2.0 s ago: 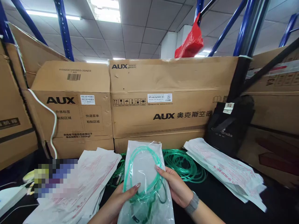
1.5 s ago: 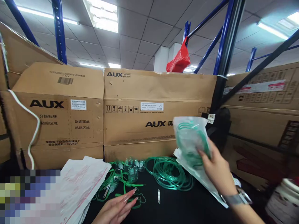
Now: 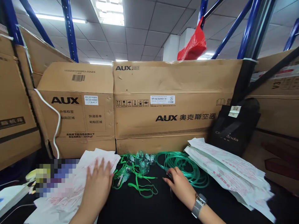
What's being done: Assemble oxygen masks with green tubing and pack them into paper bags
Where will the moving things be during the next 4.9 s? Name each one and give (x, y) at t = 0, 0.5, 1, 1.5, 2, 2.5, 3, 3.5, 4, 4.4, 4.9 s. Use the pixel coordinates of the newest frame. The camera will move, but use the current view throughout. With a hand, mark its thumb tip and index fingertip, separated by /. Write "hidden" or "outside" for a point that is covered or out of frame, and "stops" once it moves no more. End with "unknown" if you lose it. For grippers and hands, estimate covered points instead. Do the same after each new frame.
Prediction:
clear green oxygen mask: (122, 177) (127, 178) (134, 184) (135, 186) (135, 186) (134, 186) (134, 186) (134, 187) (138, 193) (140, 205) (139, 192)
metal nose clip strip: (172, 192) (172, 192) (172, 192) (158, 190) (157, 185) (160, 184) (161, 186) (165, 186) (155, 183) (148, 201) (153, 189)
left hand: (114, 175)/(112, 165) (131, 180)/(129, 180) (132, 179)/(132, 182) (131, 183)/(131, 177) (129, 183)/(130, 178) (129, 183)/(130, 178) (129, 184)/(130, 179) (129, 183)/(130, 179) (138, 184)/(140, 180) (144, 190)/(143, 194) (143, 191)/(138, 174)
right hand: (166, 177)/(168, 176) (168, 183)/(169, 186) (165, 180)/(165, 177) (159, 188)/(162, 187) (159, 184)/(159, 184) (162, 179)/(162, 180) (168, 189)/(166, 186) (167, 187)/(166, 187) (161, 189)/(161, 188) (155, 204)/(154, 202) (153, 189)/(153, 198)

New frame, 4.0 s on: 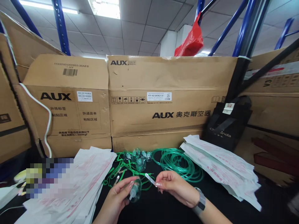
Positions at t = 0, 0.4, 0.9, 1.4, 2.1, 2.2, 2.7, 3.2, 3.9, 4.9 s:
clear green oxygen mask: (135, 190) (136, 201) (136, 189) (140, 192) (134, 186) (135, 185) (140, 194) (139, 199) (126, 179) (146, 209)
metal nose clip strip: (151, 180) (144, 197) (149, 185) (146, 187) (146, 187) (145, 195) (149, 203) (151, 189) (160, 175) hidden
left hand: (134, 181)/(136, 177) (141, 186)/(140, 190) (140, 188)/(134, 171) (144, 194)/(140, 189) (132, 183)/(132, 178) (131, 184)/(130, 178) (135, 188)/(138, 185) (137, 182)/(139, 185) (125, 178)/(125, 174) (146, 201)/(150, 199)
right hand: (157, 184)/(157, 184) (151, 199)/(150, 198) (149, 185)/(149, 194) (149, 188)/(151, 196) (149, 188)/(151, 198) (147, 193)/(150, 202) (151, 203)/(154, 211) (154, 191)/(154, 199) (162, 173)/(159, 172) (153, 185)/(155, 187)

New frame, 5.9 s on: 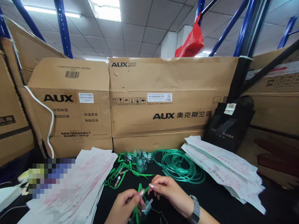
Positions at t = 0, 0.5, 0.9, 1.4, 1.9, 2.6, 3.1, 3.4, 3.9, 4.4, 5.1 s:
clear green oxygen mask: (143, 208) (141, 209) (142, 212) (145, 215) (145, 192) (144, 196) (147, 199) (147, 200) (147, 200) (147, 203) (147, 210)
green elastic strap: (143, 193) (139, 195) (143, 195) (145, 194) (176, 169) (163, 181) stops
left hand: (144, 190)/(143, 205) (141, 186)/(138, 202) (143, 188)/(141, 206) (144, 192)/(142, 208) (142, 193)/(139, 173) (144, 194)/(145, 188) (147, 198)/(149, 192) (145, 199)/(149, 193) (143, 200)/(149, 192) (143, 205)/(150, 193) (142, 206)/(151, 196)
right hand: (151, 186)/(151, 191) (154, 179)/(148, 174) (151, 191)/(153, 190) (157, 190)/(149, 177) (197, 147)/(197, 146) (149, 193)/(151, 200) (150, 196)/(152, 202) (151, 197)/(153, 204) (151, 194)/(152, 201) (150, 197)/(152, 203) (150, 201)/(150, 209)

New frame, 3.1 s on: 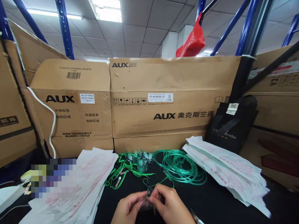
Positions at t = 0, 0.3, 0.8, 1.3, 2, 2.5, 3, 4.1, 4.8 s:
clear green oxygen mask: (148, 200) (148, 201) (147, 201) (148, 204) (147, 212) (146, 207) (147, 209) (147, 211) (148, 215)
left hand: (147, 199)/(150, 193) (146, 200)/(150, 194) (144, 201)/(150, 193) (144, 206)/(151, 194) (143, 207)/(151, 197) (144, 198)/(149, 197) (144, 200)/(151, 198) (145, 202)/(146, 184) (143, 207)/(139, 181)
right hand: (151, 197)/(152, 203) (152, 199)/(154, 205) (152, 196)/(153, 203) (151, 198)/(152, 205) (151, 203)/(151, 210) (152, 200)/(150, 206) (154, 201)/(152, 207) (152, 199)/(152, 206) (146, 194)/(151, 205)

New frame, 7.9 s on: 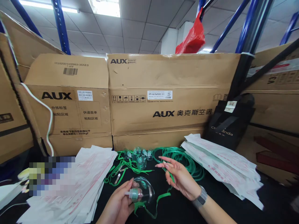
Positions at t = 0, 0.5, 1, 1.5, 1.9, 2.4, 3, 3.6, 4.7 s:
clear green oxygen mask: (141, 192) (140, 200) (139, 200) (140, 194) (141, 197) (138, 195) (141, 201) (121, 177) (132, 188)
green elastic strap: (162, 197) (163, 200) (166, 203) (166, 211) (170, 207) (160, 193) (165, 200) (154, 191) (148, 207)
left hand: (135, 181)/(136, 183) (137, 182)/(138, 184) (138, 184)/(137, 186) (137, 183)/(138, 187) (139, 183)/(140, 189) (136, 182)/(138, 189) (140, 184)/(142, 192) (119, 170)/(121, 171) (130, 177)/(132, 182)
right hand: (164, 162)/(160, 158) (160, 169)/(157, 172) (157, 172)/(156, 178) (153, 180)/(153, 182) (156, 177)/(157, 178) (162, 164)/(160, 172) (155, 180)/(151, 173) (176, 209)/(164, 197) (155, 177)/(156, 183)

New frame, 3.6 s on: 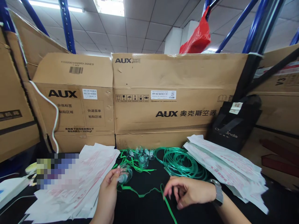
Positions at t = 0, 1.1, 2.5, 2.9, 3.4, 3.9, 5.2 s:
clear green oxygen mask: (124, 175) (135, 186) (144, 204) (144, 203) (144, 204) (145, 207) (150, 214)
green elastic strap: (156, 190) (150, 205) (166, 207) (165, 209) (165, 210) (166, 211) (157, 194)
left hand: (122, 168)/(124, 170) (133, 175)/(135, 181) (146, 190)/(149, 195) (146, 189)/(148, 194) (146, 190)/(147, 198) (147, 192)/(148, 201) (151, 209)/(151, 219)
right hand: (178, 209)/(166, 197) (158, 177)/(158, 182) (155, 197)/(157, 196) (152, 194)/(157, 196) (152, 196)/(156, 197) (153, 195)/(157, 196) (152, 190)/(157, 197)

